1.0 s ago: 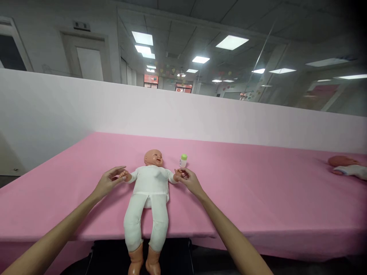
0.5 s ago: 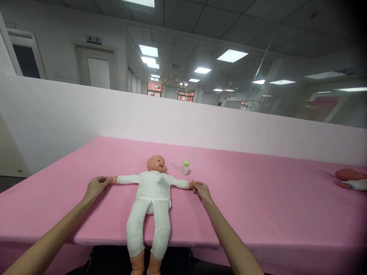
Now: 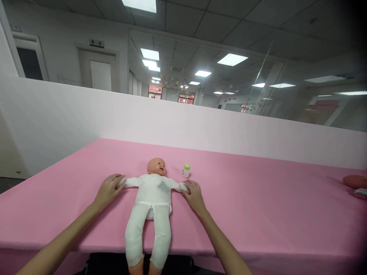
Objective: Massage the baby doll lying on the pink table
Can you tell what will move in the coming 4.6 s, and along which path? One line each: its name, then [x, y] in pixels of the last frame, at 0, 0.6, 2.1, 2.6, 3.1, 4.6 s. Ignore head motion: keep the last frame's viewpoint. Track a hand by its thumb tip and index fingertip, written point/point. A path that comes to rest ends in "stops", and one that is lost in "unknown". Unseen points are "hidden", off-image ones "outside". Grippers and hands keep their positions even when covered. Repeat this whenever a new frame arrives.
left hand: [124, 182]/[124, 178] [136, 180]/[141, 180] [170, 158]/[180, 161] [151, 159]/[165, 158] [145, 172]/[151, 164] [160, 186]/[157, 176]
right hand: [183, 188]/[183, 182] [170, 180]/[165, 180] [166, 169]/[170, 160] [140, 176]/[145, 158] [146, 184]/[149, 169] [153, 187]/[153, 174]

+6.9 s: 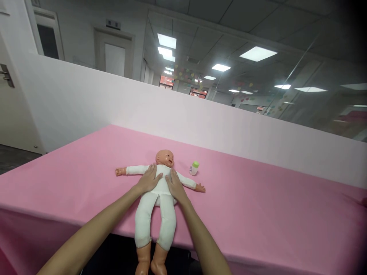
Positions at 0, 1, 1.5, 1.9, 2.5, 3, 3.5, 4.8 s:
left hand: [162, 174]/[157, 166] [166, 177]/[163, 167] [139, 203]/[142, 196] outside/[138, 257] [131, 259]/[137, 245] [153, 181]/[155, 176] [118, 240]/[122, 227] [116, 229]/[120, 218]
right hand: [166, 175]/[171, 169] [164, 177]/[167, 169] [197, 182]/[197, 178] [199, 183]/[201, 186] [202, 178]/[200, 180] [171, 166]/[173, 175] [197, 170]/[199, 176] [195, 174]/[199, 177]

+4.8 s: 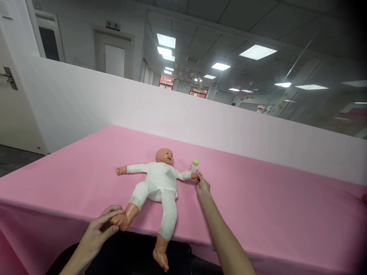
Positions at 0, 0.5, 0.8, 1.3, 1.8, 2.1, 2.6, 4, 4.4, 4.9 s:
left hand: [120, 223]/[123, 213] [144, 184]/[147, 180] [157, 181]/[158, 176] [111, 223]/[115, 214] [150, 186]/[152, 181] [148, 187]/[150, 182] [114, 224]/[116, 215] [132, 195]/[135, 191] [148, 180]/[150, 181] [113, 231]/[118, 225]
right hand: [195, 171]/[198, 174] [181, 163]/[181, 166] [174, 165]/[175, 171] [198, 173]/[202, 177] [172, 165]/[174, 172] [181, 163]/[181, 167] [196, 172]/[198, 178] [185, 163]/[185, 166] [177, 163]/[178, 170] [196, 173]/[200, 177]

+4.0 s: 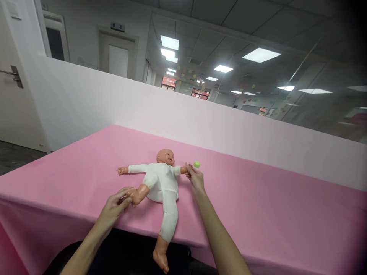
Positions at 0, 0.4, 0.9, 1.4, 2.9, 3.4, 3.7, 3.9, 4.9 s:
left hand: [134, 195]/[136, 191] [150, 181]/[152, 183] [114, 232]/[118, 225] [152, 186]/[155, 183] [117, 186]/[120, 183] [125, 173]/[121, 170] [128, 166]/[123, 162] [129, 162]/[126, 160] [161, 165]/[160, 164]
right hand: [187, 165]/[187, 168] [179, 165]/[179, 172] [198, 175]/[201, 180] [177, 166]/[178, 171] [185, 249]/[182, 244] [153, 271]/[161, 247] unknown

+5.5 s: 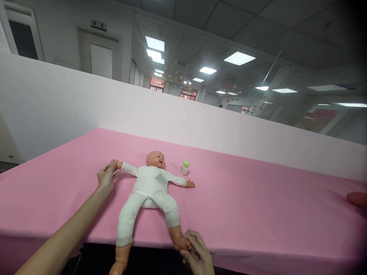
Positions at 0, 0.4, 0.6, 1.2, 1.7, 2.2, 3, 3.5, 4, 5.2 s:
left hand: [118, 162]/[116, 163] [153, 165]/[152, 165] [155, 167]/[153, 169] [115, 164]/[112, 166] [155, 166]/[154, 169] [133, 159]/[131, 160] [147, 162]/[146, 162] [135, 161]/[134, 161] [120, 162]/[118, 163] [120, 163]/[119, 166]
right hand: [182, 245]/[181, 235] [168, 200]/[166, 195] [164, 194]/[161, 190] [183, 253]/[180, 242] [164, 196]/[161, 192] [179, 223]/[176, 215] [172, 206]/[170, 198] [176, 210]/[174, 202] unknown

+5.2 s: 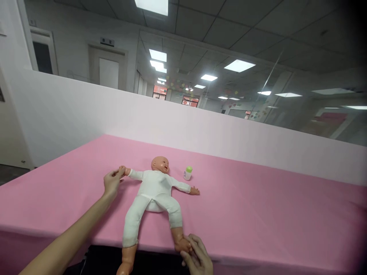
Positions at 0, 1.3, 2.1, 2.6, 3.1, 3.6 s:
left hand: [126, 168]/[125, 171] [125, 171]/[124, 174] [127, 164]/[124, 166] [119, 174]/[115, 176] [120, 171]/[115, 168] [142, 196]/[142, 193]

